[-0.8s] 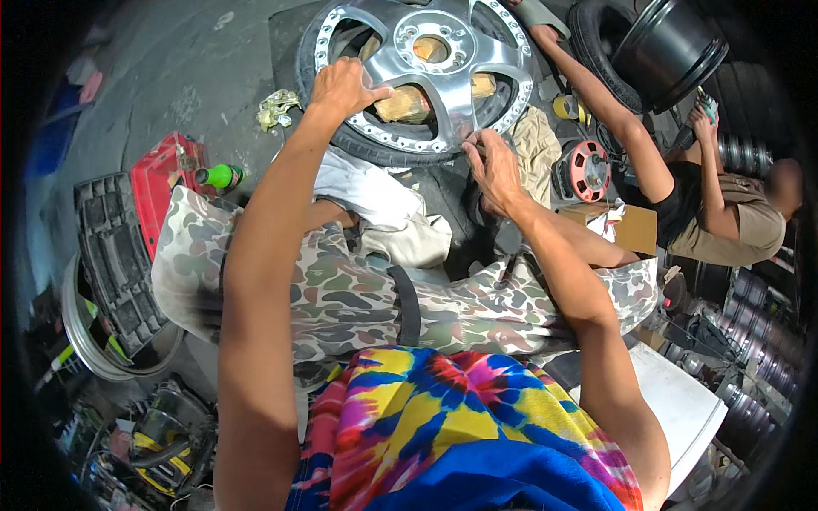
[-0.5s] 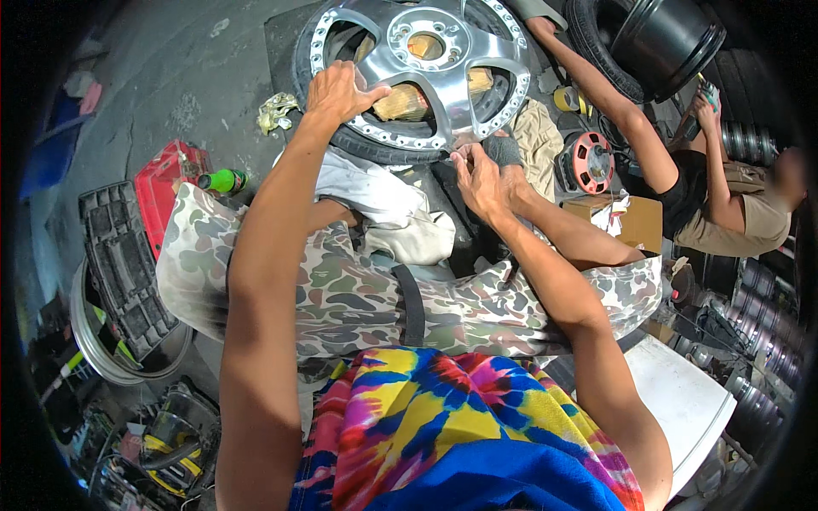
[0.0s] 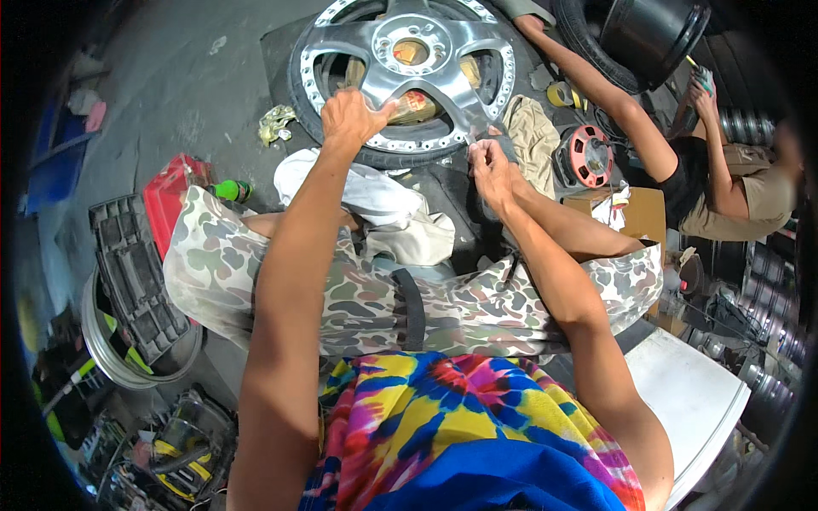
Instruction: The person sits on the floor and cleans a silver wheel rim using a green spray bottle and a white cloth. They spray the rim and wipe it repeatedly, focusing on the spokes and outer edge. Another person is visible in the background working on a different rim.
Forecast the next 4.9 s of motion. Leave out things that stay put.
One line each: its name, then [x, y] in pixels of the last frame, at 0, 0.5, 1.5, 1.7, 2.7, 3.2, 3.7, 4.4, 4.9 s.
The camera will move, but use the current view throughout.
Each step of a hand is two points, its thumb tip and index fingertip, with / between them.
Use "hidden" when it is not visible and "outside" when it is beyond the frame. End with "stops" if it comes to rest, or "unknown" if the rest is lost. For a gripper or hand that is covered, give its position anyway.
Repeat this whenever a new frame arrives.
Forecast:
small yellow-handled scraper tool: [474, 143] [504, 121] [479, 138] [494, 130] [467, 147] [461, 151] [463, 150] [441, 162] [432, 163]
left hand: [394, 106]/[357, 109] [413, 114]/[366, 113] [300, 73]/[277, 85] [305, 76]/[281, 89] [314, 69]/[290, 82] stops
right hand: [469, 146]/[470, 150] [504, 121]/[498, 122] [482, 135]/[483, 140] [492, 130]/[492, 134] [467, 146]/[464, 152] [459, 150]/[456, 157] [459, 148]/[455, 155] [441, 155]/[438, 162] [432, 157]/[430, 166]

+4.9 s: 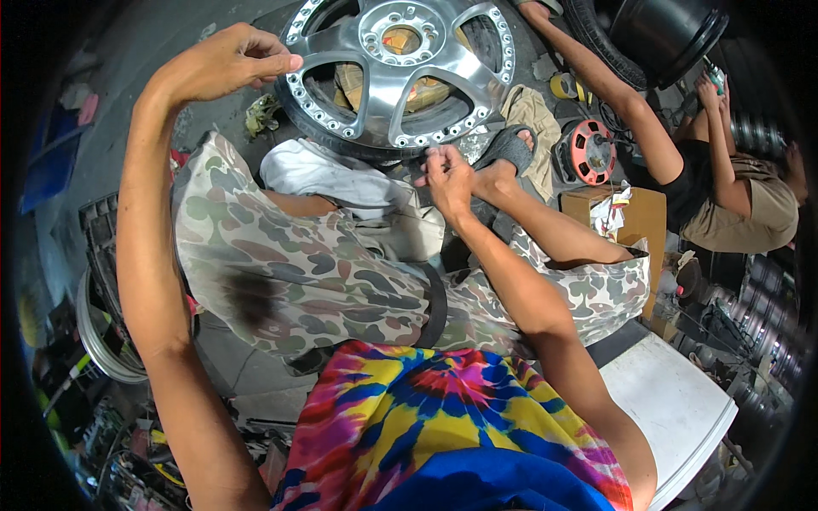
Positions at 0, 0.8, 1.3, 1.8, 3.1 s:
small yellow-handled scraper tool: [428, 156] [394, 163] [386, 174] hidden hidden
left hand: [300, 67]/[280, 75] [295, 68]/[278, 75] [291, 74]/[272, 81] [287, 75]/[265, 87] [284, 79]/[264, 87]
right hand: [429, 150]/[425, 159] [399, 153]/[396, 161] [398, 148]/[393, 160] [411, 119]/[415, 114] [409, 139]/[407, 133]

